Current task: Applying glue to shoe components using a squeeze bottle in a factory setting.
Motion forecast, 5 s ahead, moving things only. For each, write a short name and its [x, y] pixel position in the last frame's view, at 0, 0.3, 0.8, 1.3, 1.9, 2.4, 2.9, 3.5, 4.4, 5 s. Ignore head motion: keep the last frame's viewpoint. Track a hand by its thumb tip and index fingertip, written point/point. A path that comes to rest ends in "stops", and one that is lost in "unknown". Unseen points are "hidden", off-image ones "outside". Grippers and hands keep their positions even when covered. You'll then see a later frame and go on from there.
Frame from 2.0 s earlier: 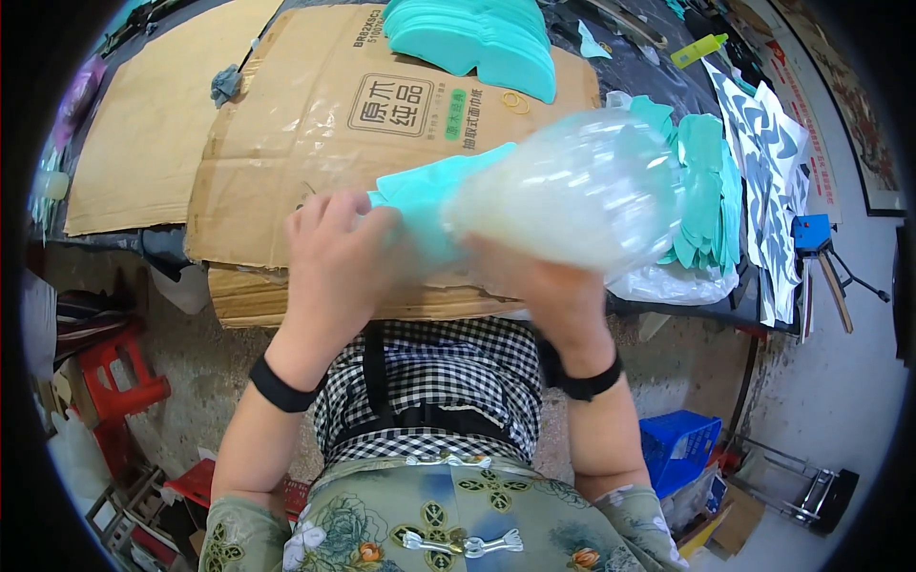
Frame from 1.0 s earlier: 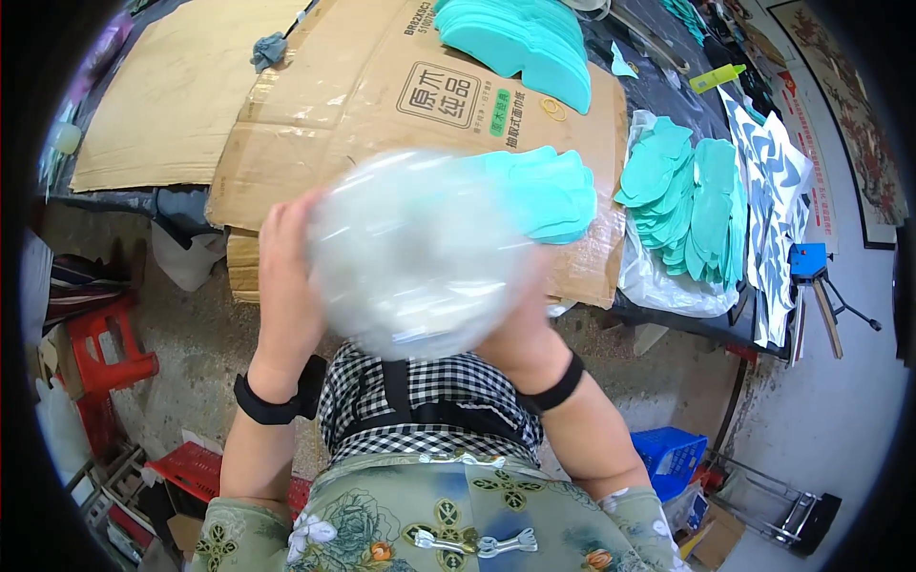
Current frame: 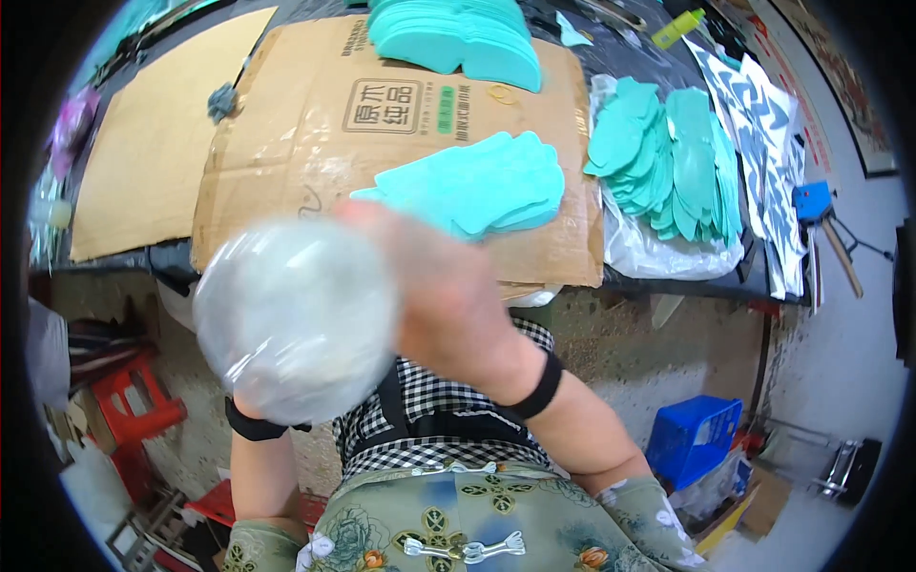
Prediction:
translucent glue squeeze bottle: [298, 317] [653, 170] [677, 243] [651, 198] [633, 128] [521, 184] [539, 178] [274, 390] [698, 256] [655, 202]
teal two-lobed shoe piece: [461, 60] [461, 60] [461, 60] [461, 60] [461, 60] [461, 60] [461, 60] [461, 60] [453, 52] [458, 202]
left hand: [304, 264]/[311, 230] [352, 258]/[350, 227] [374, 226]/[366, 216] [389, 274]/[404, 255] [407, 263]/[411, 247] [283, 237]/[278, 211] [213, 162]/[210, 142] [308, 69]/[302, 62] [400, 46]/[376, 11] [413, 234]/[386, 199]
right hand: [375, 285]/[354, 225] [583, 192]/[601, 174] [653, 236]/[667, 219] [574, 222]/[590, 194] [551, 158]/[576, 137] [444, 224]/[457, 171] [477, 226]/[488, 188] [344, 323]/[314, 245] [660, 248]/[703, 231] [577, 206]/[617, 163]

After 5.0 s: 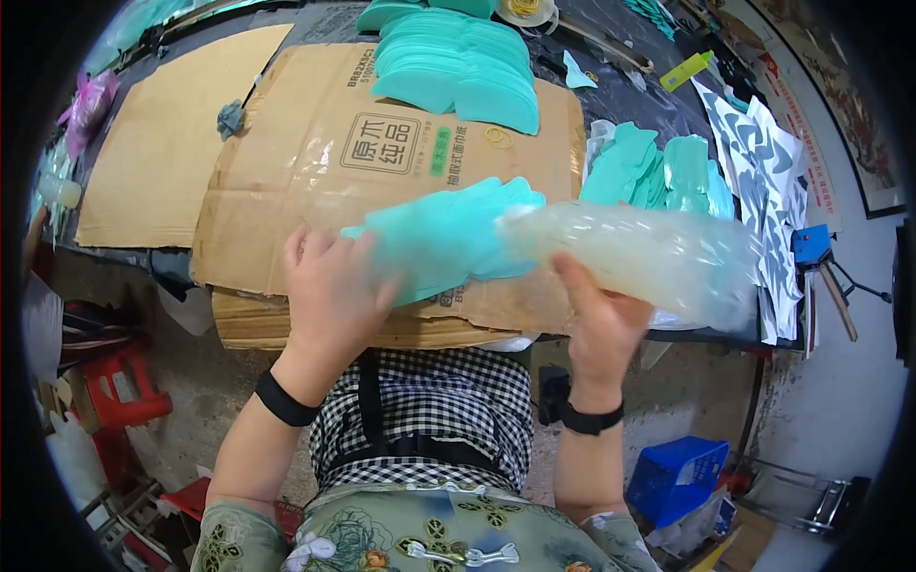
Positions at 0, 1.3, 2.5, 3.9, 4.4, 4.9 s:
translucent glue squeeze bottle: [633, 257] [485, 248] [401, 146] [647, 292] [662, 270] [605, 168]
teal two-lobed shoe piece: [444, 243] [386, 267] [386, 267] hidden hidden hidden
left hand: [398, 271]/[375, 236] [282, 301]/[266, 256] [321, 297]/[314, 262] [377, 282]/[356, 257] [375, 289]/[397, 266] [366, 315]/[387, 293]
right hand: [554, 259]/[599, 217] [413, 280]/[424, 227] [376, 252]/[390, 188] [609, 294]/[633, 271] [615, 265]/[642, 236] [520, 202]/[550, 174]

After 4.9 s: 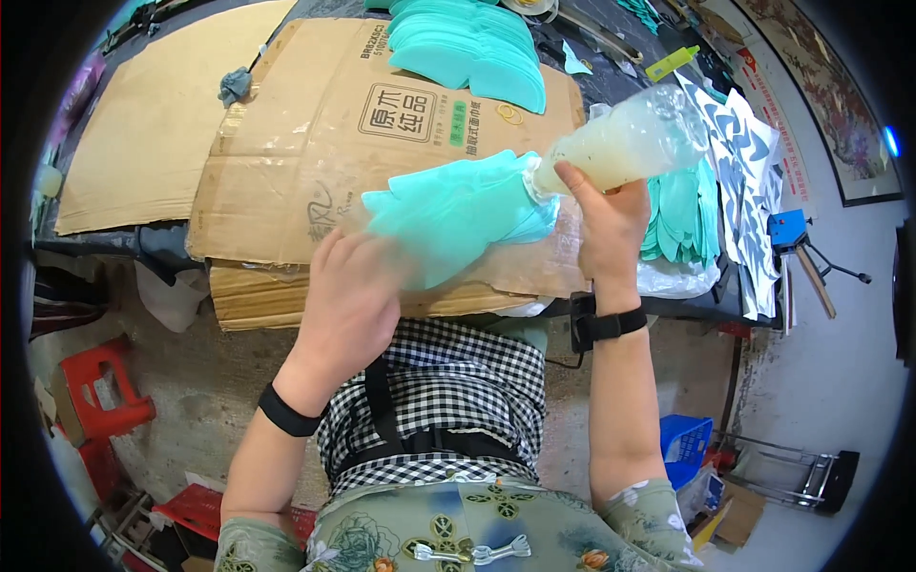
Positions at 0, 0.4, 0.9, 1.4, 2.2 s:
translucent glue squeeze bottle: [623, 143] [632, 166] [356, 205] [516, 181] [622, 128]
left hand: [382, 289]/[408, 264] [371, 260]/[391, 240] [293, 244]/[293, 192] [226, 134]/[235, 94] [257, 59]/[259, 48]
right hand: [545, 171]/[569, 148] [561, 191]/[579, 171] [390, 260]/[385, 187] [457, 241]/[465, 191] [560, 176]/[597, 141]

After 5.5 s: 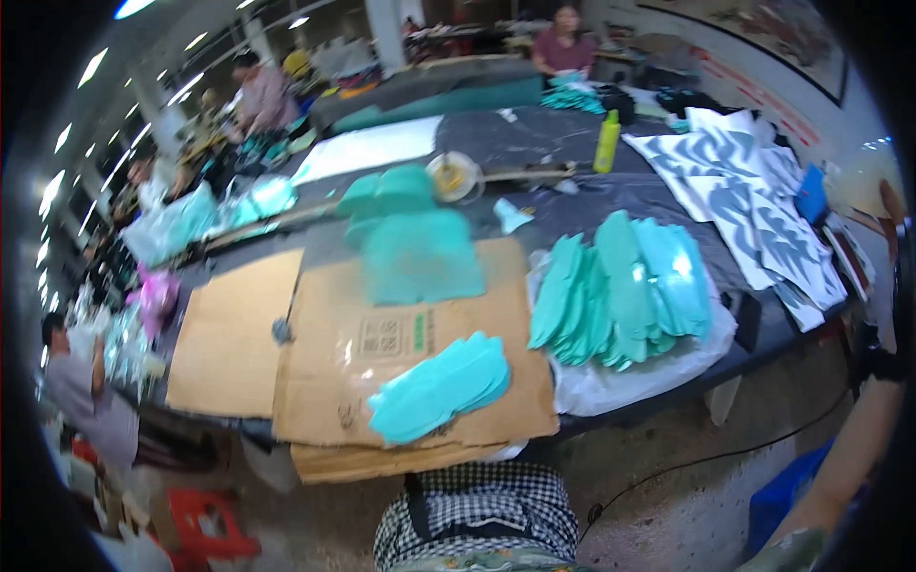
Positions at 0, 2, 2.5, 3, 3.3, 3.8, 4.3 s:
translucent glue squeeze bottle: [863, 183] hidden [742, 279] [777, 330] [794, 368] [802, 476] [834, 438]
left hand: outside/[359, 571] [168, 357]/[178, 339] [342, 560]/[355, 558] outside outside [360, 548]/[341, 548] [233, 448]/[234, 424]

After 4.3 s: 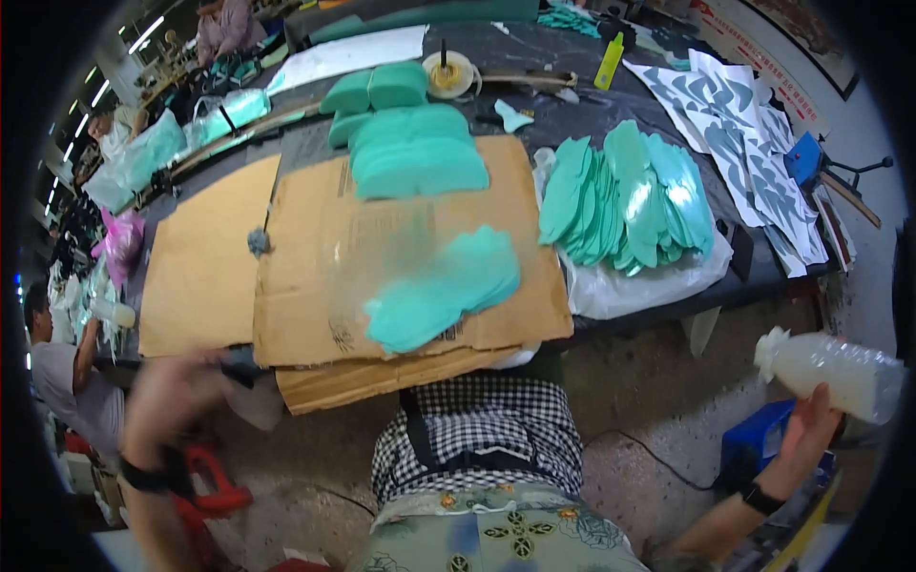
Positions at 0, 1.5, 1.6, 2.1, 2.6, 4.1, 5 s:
translucent glue squeeze bottle: [833, 373] [548, 217] [491, 211] [543, 206] [477, 183] [667, 283] [676, 287]
teal two-lobed shoe piece: hidden [420, 176] [420, 176] [420, 176] [420, 176] [420, 176] [431, 279]
left hand: [212, 390]/[210, 360] [431, 313]/[419, 301] [419, 325]/[413, 308] [370, 363]/[367, 342] [322, 376]/[313, 363] [480, 294]/[466, 250] [416, 287]/[380, 259]
right hand: [823, 391]/[840, 354] [487, 276]/[504, 228] [460, 266]/[468, 228] [493, 254]/[507, 227] [445, 241]/[458, 216] [628, 291]/[647, 268] [643, 293]/[676, 258]

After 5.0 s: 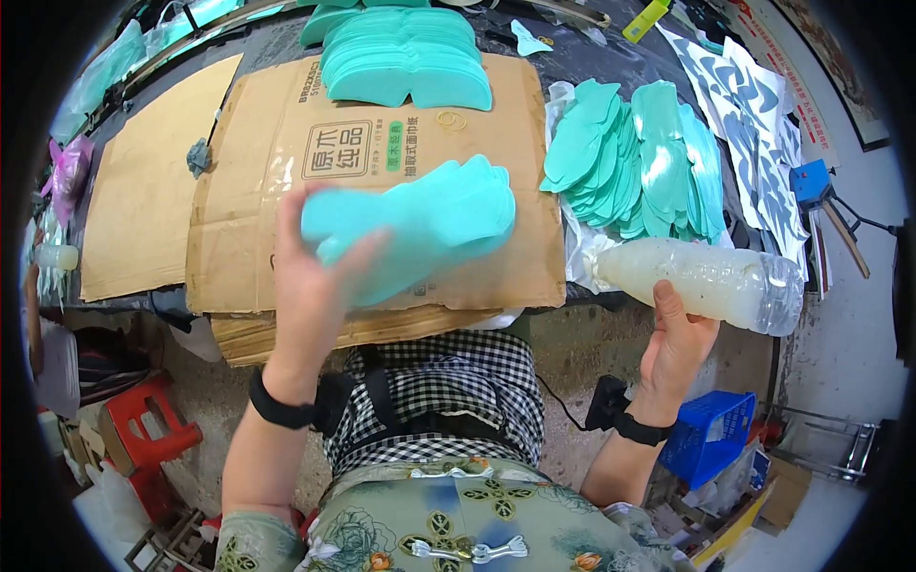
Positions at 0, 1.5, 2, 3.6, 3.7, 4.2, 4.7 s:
translucent glue squeeze bottle: [694, 283] [305, 205] [638, 192] [515, 349] [591, 329] [512, 173] [457, 245]
teal two-lobed shoe piece: [405, 214] [380, 243] [380, 243] [380, 243] [380, 243] hidden hidden
teal two-lobed shoe piece: [409, 86] [409, 86] [409, 86] [267, 135] [338, 215] [392, 241] [364, 244]
left hand: [388, 230]/[343, 186] [210, 281]/[197, 261] [214, 107]/[206, 108] [233, 180]/[233, 150] [312, 241]/[283, 185] [371, 274]/[358, 253] [339, 298]/[329, 268]
right hand: [660, 281]/[698, 249] [322, 279]/[298, 210] [579, 209]/[598, 190] [441, 398]/[421, 302] [536, 419]/[584, 234] [438, 239]/[457, 198] [401, 280]/[403, 240]

